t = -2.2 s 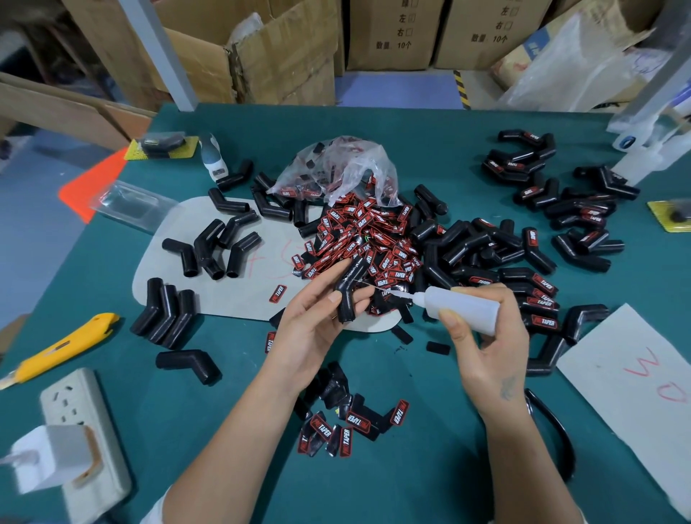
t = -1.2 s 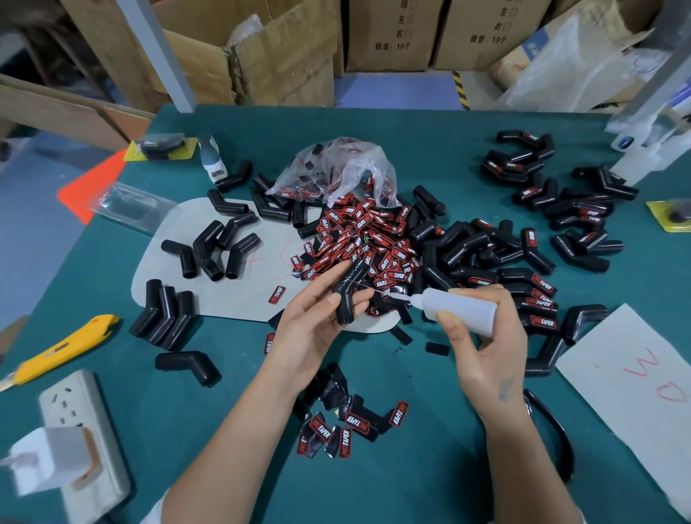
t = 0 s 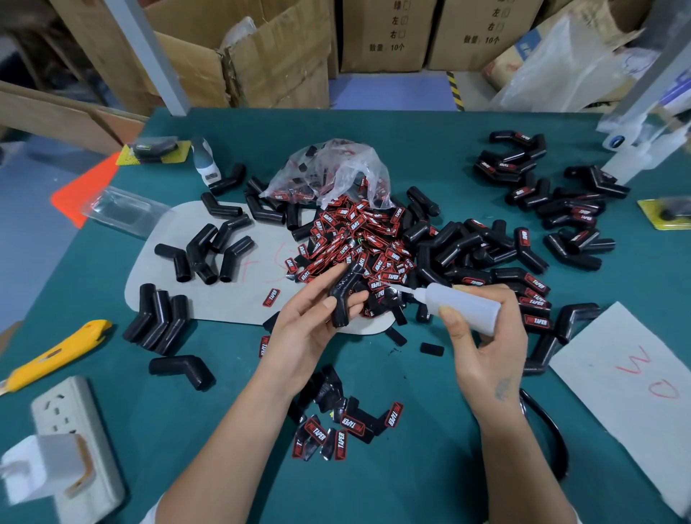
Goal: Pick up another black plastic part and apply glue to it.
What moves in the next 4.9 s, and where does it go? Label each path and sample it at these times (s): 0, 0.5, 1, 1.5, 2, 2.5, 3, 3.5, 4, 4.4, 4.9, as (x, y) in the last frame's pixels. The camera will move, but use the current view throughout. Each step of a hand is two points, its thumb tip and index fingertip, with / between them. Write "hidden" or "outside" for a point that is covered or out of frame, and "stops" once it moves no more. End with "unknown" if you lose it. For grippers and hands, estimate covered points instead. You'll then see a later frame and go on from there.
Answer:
white glue bottle: (460, 306) (461, 306) (459, 307) (457, 307) (463, 306) (456, 307) (453, 308) (454, 308) (459, 306) (459, 306) (479, 295)
right hand: (448, 305)/(464, 292) (449, 304)/(465, 291) (447, 305)/(462, 291) (446, 306)/(458, 291) (450, 306)/(467, 290) (444, 307)/(458, 292) (442, 308)/(455, 293) (440, 307)/(453, 293) (446, 307)/(460, 291) (448, 305)/(464, 290) (470, 289)/(485, 280)

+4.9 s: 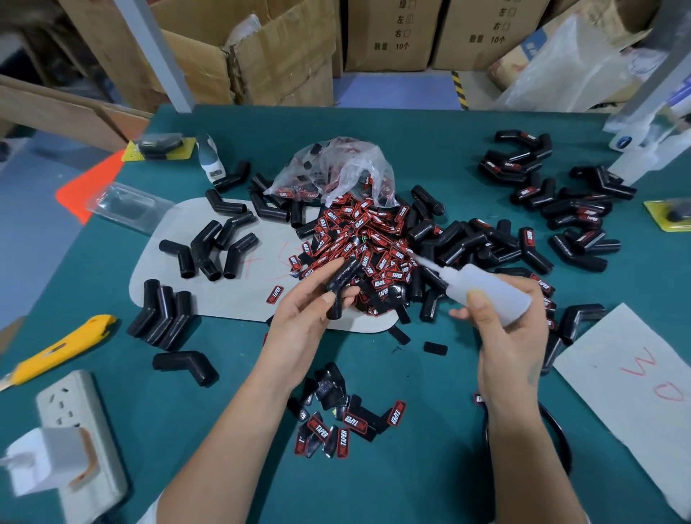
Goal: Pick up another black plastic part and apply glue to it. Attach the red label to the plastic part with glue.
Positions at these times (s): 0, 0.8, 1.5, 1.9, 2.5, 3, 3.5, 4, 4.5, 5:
black angled plastic part: (338, 284) (333, 286) (332, 284) (332, 284) (333, 283) (332, 284) (338, 287) (355, 302) (360, 306) (360, 305)
white glue bottle: (485, 294) (449, 314) (458, 311) stops
red TAPER label: hidden hidden hidden (372, 314) (390, 314) (383, 317) (376, 320) (380, 323) (374, 326) (372, 323)
left hand: (334, 296)/(341, 263) (332, 301)/(340, 267) (336, 291)/(335, 270) (336, 295)/(332, 267) (330, 290)/(328, 263) (333, 291)/(320, 268) (335, 292)/(319, 256) (353, 306)/(350, 262) (354, 317)/(358, 268) (355, 319)/(360, 269)
right hand: (475, 288)/(491, 279) (442, 317)/(448, 303) (384, 319)/(380, 299) (382, 315)/(375, 302) (382, 318)/(379, 305) (371, 341)/(371, 340) (379, 326)/(385, 321) (382, 323)/(386, 324) (377, 328)/(380, 325) (373, 328)/(378, 324)

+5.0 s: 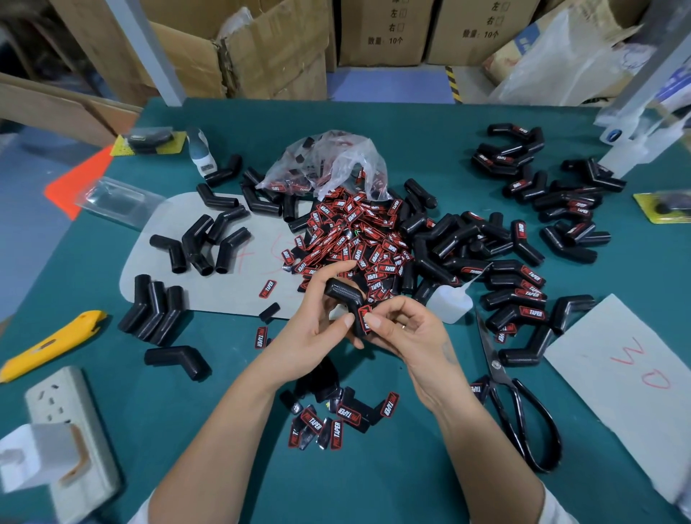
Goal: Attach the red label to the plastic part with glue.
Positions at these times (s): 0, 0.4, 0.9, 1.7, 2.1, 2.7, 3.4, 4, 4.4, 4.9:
black angled plastic part: (353, 298) (354, 298) (353, 297) (354, 298) (354, 297) (355, 298) (354, 299) (340, 284) (344, 290) (352, 294)
red TAPER label: (365, 316) (365, 316) (365, 315) (365, 315) (368, 316) (366, 315) (365, 316) (356, 301) (365, 298) (372, 301)
left hand: (348, 312)/(353, 262) (351, 312)/(353, 263) (349, 312)/(349, 261) (351, 314)/(353, 266) (352, 312)/(352, 262) (351, 313)/(352, 264) (356, 312)/(355, 263) (347, 298)/(324, 242) (353, 296)/(323, 249) (356, 299)/(354, 285)
right hand: (366, 320)/(371, 316) (365, 319)/(371, 317) (367, 318)/(373, 317) (363, 317)/(371, 318) (370, 316)/(375, 319) (366, 315)/(371, 317) (367, 316)/(370, 318) (378, 305)/(374, 310) (369, 310)/(366, 301) (378, 311)/(375, 306)

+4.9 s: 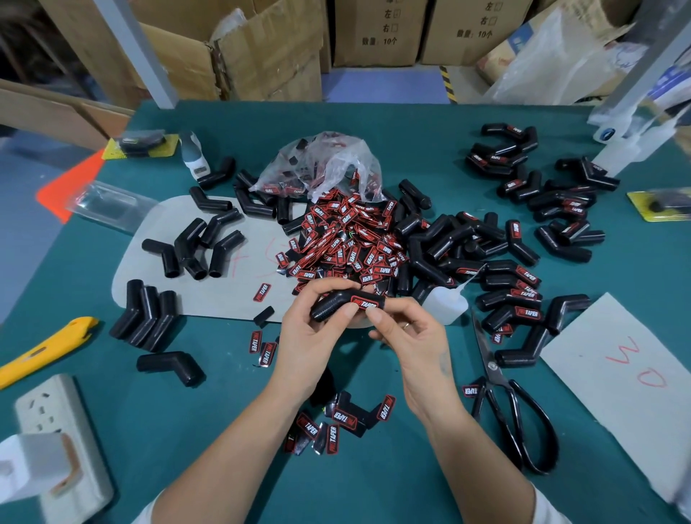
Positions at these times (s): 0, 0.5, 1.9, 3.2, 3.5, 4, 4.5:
black angled plastic part: (345, 297) (347, 298) (347, 300) (349, 302) (347, 304) (347, 306) (347, 312)
left hand: (350, 302)/(347, 287) (350, 302)/(350, 288) (356, 308)/(356, 286) (360, 306)/(367, 293) (358, 308)/(367, 294) (360, 308)/(368, 294) (361, 310)/(373, 295)
right hand: (372, 313)/(370, 309) (370, 309)/(370, 309) (374, 313)/(370, 309) (372, 308)/(371, 313) (376, 307)/(372, 311) (373, 307)/(369, 317) (375, 306)/(368, 329)

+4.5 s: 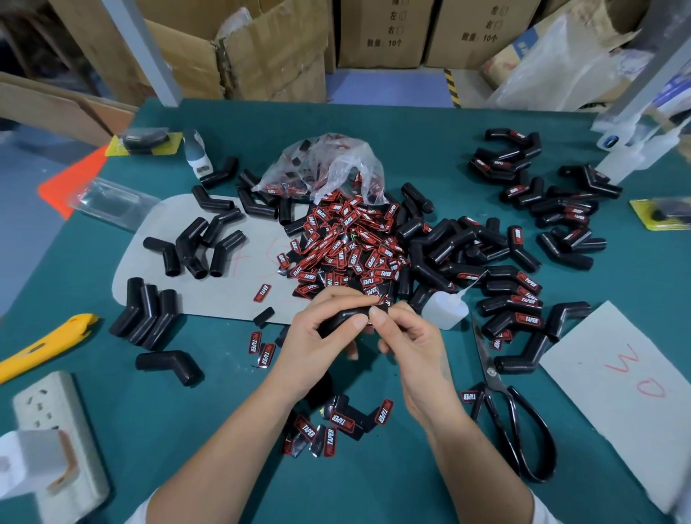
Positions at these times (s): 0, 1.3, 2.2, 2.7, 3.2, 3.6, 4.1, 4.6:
left hand: (361, 314)/(374, 298) (356, 314)/(358, 305) (354, 315)/(359, 307) (353, 317)/(358, 304) (354, 317)/(357, 307) (355, 318)/(358, 309) (355, 319)/(364, 308) (356, 318)/(362, 304)
right hand: (375, 310)/(368, 333) (375, 312)/(378, 305) (380, 318)/(373, 308) (383, 318)/(374, 308) (384, 317)/(375, 309) (376, 317)/(371, 305) (375, 316)/(374, 290) (372, 318)/(374, 284)

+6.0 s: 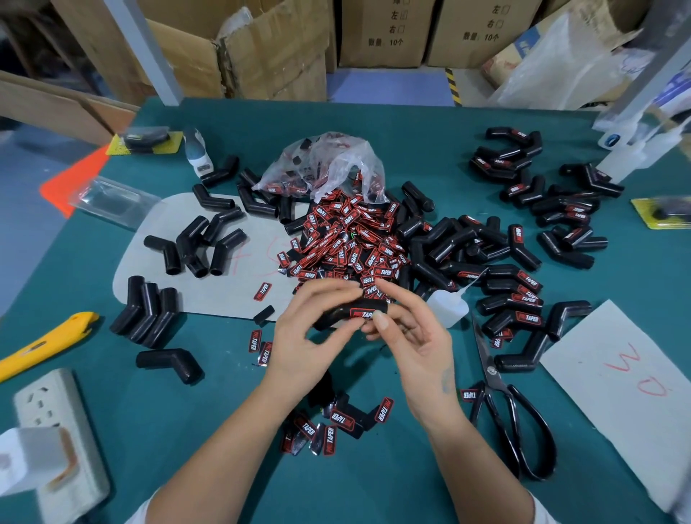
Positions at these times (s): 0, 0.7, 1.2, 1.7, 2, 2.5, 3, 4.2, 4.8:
red TAPER label: (365, 313) (373, 318) (365, 317) (378, 315) (382, 313) (380, 313) (374, 312) (374, 315) hidden
left hand: (356, 314)/(358, 291) (357, 314)/(367, 303) (354, 312)/(363, 301) (358, 318)/(375, 301) (357, 321)/(367, 305) (353, 319)/(364, 303) (356, 318)/(362, 307) (352, 317)/(362, 311) (360, 319)/(363, 315)

